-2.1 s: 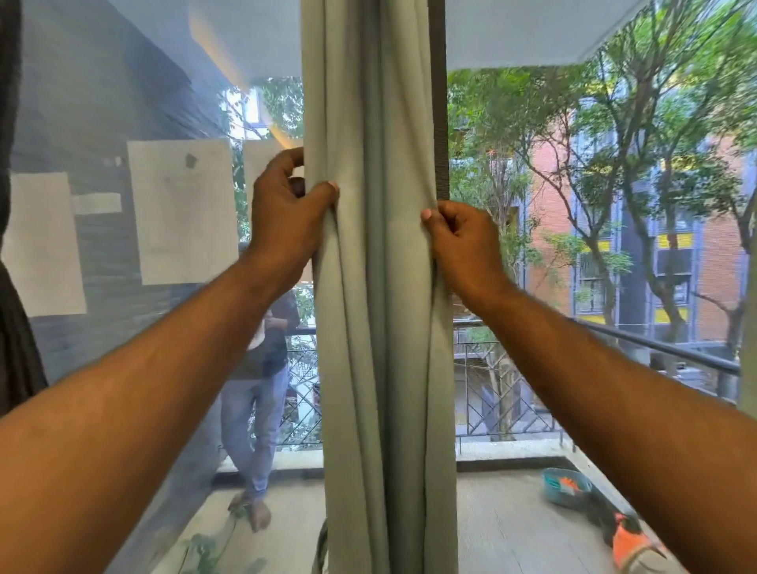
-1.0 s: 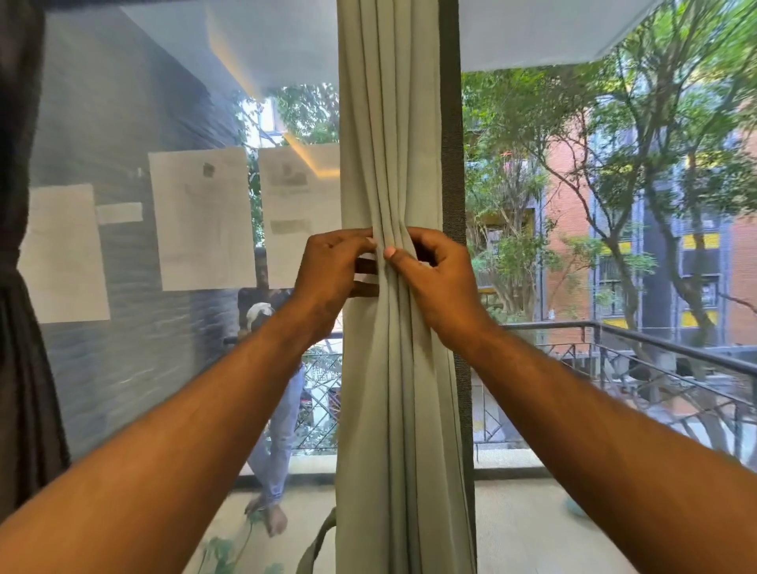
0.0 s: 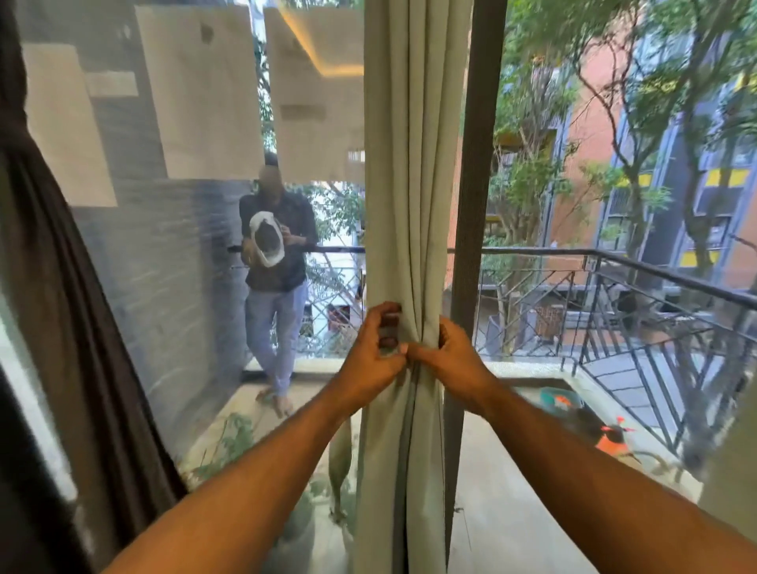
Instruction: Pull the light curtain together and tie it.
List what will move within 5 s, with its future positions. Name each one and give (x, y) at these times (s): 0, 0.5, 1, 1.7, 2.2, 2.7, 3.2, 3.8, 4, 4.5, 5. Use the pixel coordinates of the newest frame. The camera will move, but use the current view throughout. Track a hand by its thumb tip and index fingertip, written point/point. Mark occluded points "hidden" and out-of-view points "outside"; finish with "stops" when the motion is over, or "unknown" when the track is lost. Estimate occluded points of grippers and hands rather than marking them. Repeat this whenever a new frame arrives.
light grey-green curtain: (410, 284) (426, 336) (424, 377) (416, 401) (419, 403) (407, 416) (385, 407) (416, 423) (414, 432) (408, 379) (398, 360)
left hand: (407, 356)/(403, 307) (415, 439)/(415, 410) (396, 436)/(398, 421) (398, 479)/(391, 502) (344, 479)/(344, 496) (390, 496)/(406, 504) (267, 507)/(276, 516) (388, 556)/(401, 516) (390, 541)/(395, 524) (397, 475)/(392, 448) (405, 440)/(390, 424)
right hand: (406, 348)/(404, 315) (444, 434)/(429, 414) (465, 459)/(449, 443) (413, 494)/(407, 494) (494, 479)/(482, 477) (402, 494)/(406, 514) (470, 494)/(470, 514) (415, 538)/(410, 538) (397, 552)/(412, 515) (416, 486)/(399, 473) (398, 456)/(416, 471)

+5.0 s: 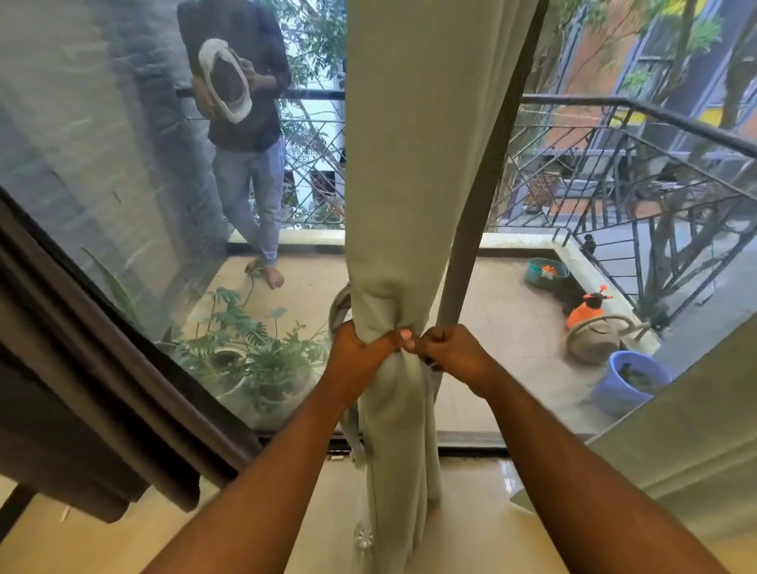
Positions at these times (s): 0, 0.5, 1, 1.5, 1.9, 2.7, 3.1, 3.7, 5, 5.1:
light grey-green curtain: (405, 237) (409, 229) (417, 224) (416, 227) (403, 223) (410, 230) (401, 224) (401, 220) (409, 245) (410, 239)
light fabric tie-back strap: (338, 314) (338, 314) (338, 314) (456, 330) (441, 332) (434, 327) (425, 312) (410, 295) (398, 287) (416, 273)
left hand: (414, 332)/(394, 311) (415, 328)/(404, 302) (360, 278)/(329, 235) (395, 307)/(398, 296) (410, 310)/(370, 266) (411, 313)/(399, 284) (393, 315)/(389, 290) (411, 311)/(365, 245) (379, 287)/(392, 280) (397, 286)/(404, 293)
right hand: (402, 344)/(421, 357) (422, 292)/(435, 267) (428, 285)/(428, 267) (420, 285)/(454, 300) (409, 308)/(437, 313) (434, 340)/(438, 329) (455, 310)/(459, 312) (425, 268)/(408, 257) (402, 322)/(390, 308) (404, 324)/(388, 314)

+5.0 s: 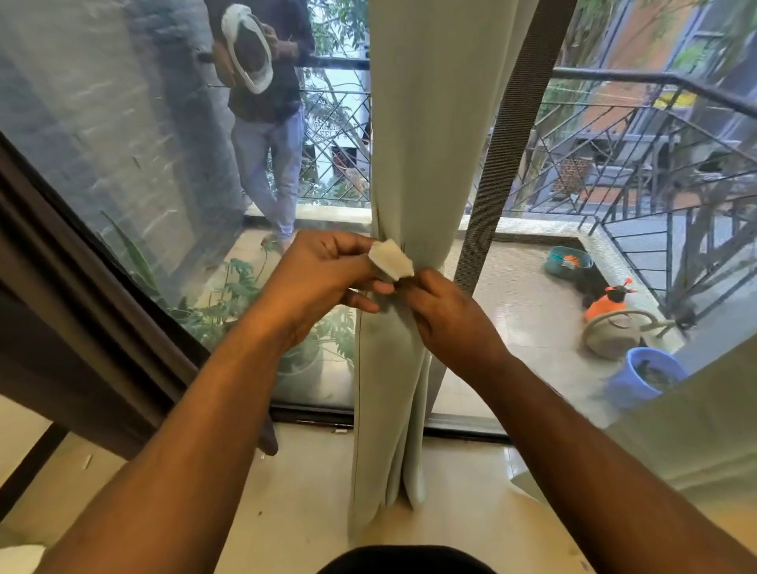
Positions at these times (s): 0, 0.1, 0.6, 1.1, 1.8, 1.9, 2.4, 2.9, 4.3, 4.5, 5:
light grey-green curtain: (414, 219) (416, 212) (408, 222) (403, 230) (409, 236) (409, 236) (407, 220) (407, 213) hidden hidden hidden
light fabric tie-back strap: (392, 260) (412, 248) (395, 291) (406, 306) (408, 299) (407, 301) (411, 286) (410, 258) (426, 276) (426, 276) hidden
left hand: (380, 263)/(394, 257) (399, 263)/(407, 270) (391, 272)/(375, 278) (387, 301)/(371, 312) (385, 226)/(363, 212) (406, 262)/(362, 200) (402, 320)/(413, 269) (387, 287)/(375, 229) outside outside outside
right hand: (404, 301)/(393, 286) (406, 304)/(390, 293) (413, 279)/(409, 274) (399, 324)/(394, 302) (407, 321)/(406, 305) (402, 322)/(401, 306) (435, 304)/(422, 284) (458, 280)/(453, 264) outside outside outside

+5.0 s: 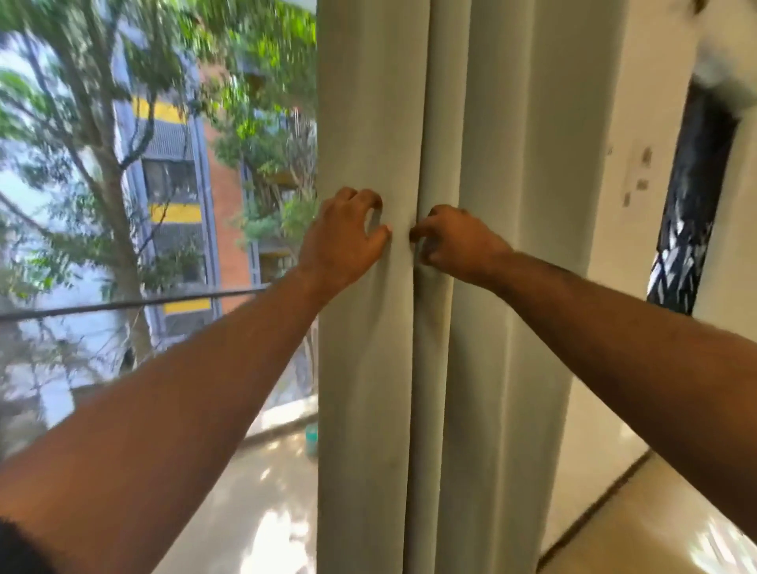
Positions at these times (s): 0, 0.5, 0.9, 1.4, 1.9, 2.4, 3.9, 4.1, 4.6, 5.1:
light grey-green curtain: (455, 296) (452, 69) (434, 45) (416, 28) outside outside outside outside (446, 20) outside
left hand: (387, 229)/(377, 208) outside outside outside outside outside outside outside outside outside
right hand: (424, 253)/(411, 238) (438, 3)/outside outside outside outside outside outside outside outside outside

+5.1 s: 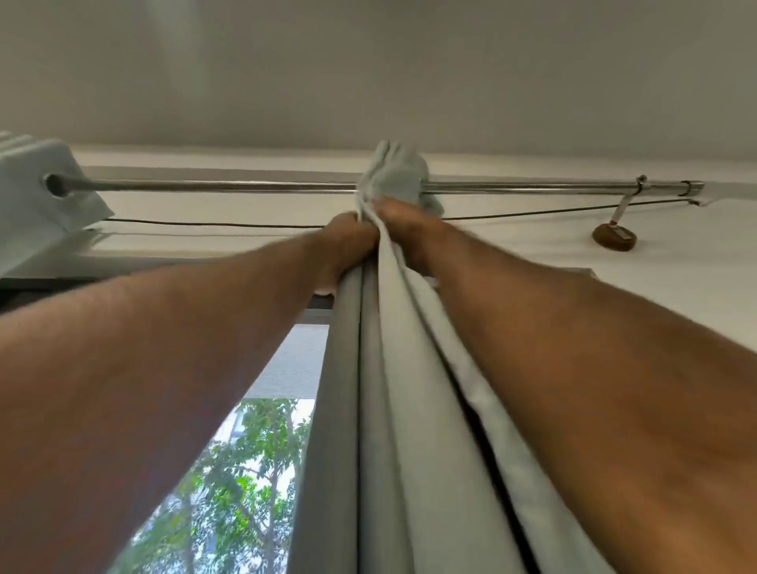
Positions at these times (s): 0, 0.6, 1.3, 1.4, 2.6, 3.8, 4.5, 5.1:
light grey-green curtain: (408, 391) (384, 391) (347, 433) (342, 453) (260, 462) hidden (359, 466) outside
left hand: (382, 239)/(390, 239) (342, 262)/(341, 221) (306, 320)/(287, 321) (323, 359)/(298, 357) (243, 313)/(259, 287) unknown
right hand: (379, 213)/(367, 222) (361, 234)/(368, 247) (399, 302)/(403, 303) (379, 342)/(389, 338) (288, 336)/(265, 369) unknown

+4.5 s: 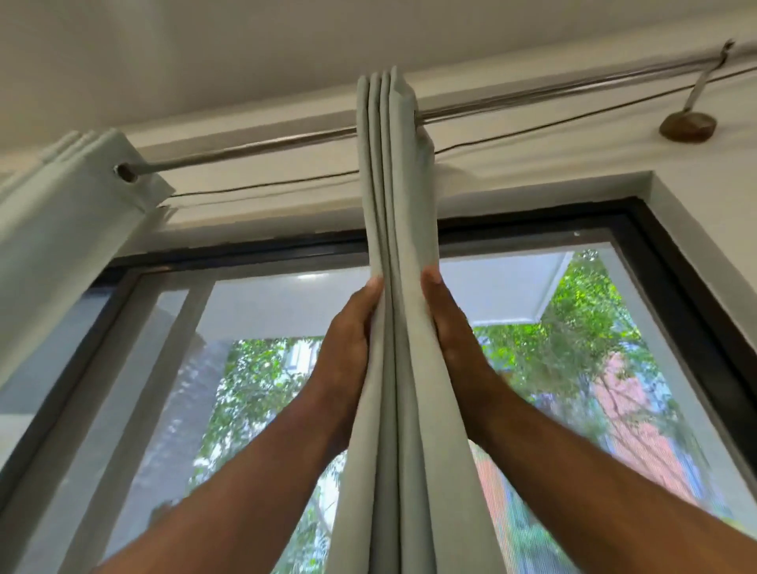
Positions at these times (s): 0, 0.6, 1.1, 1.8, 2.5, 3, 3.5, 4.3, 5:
light grey-green curtain: (408, 379) (385, 491) (301, 504) outside outside outside hidden hidden hidden
left hand: (386, 280)/(433, 301) (362, 421)/(351, 413) (280, 405)/(303, 379) (264, 466)/(264, 486) outside outside unknown

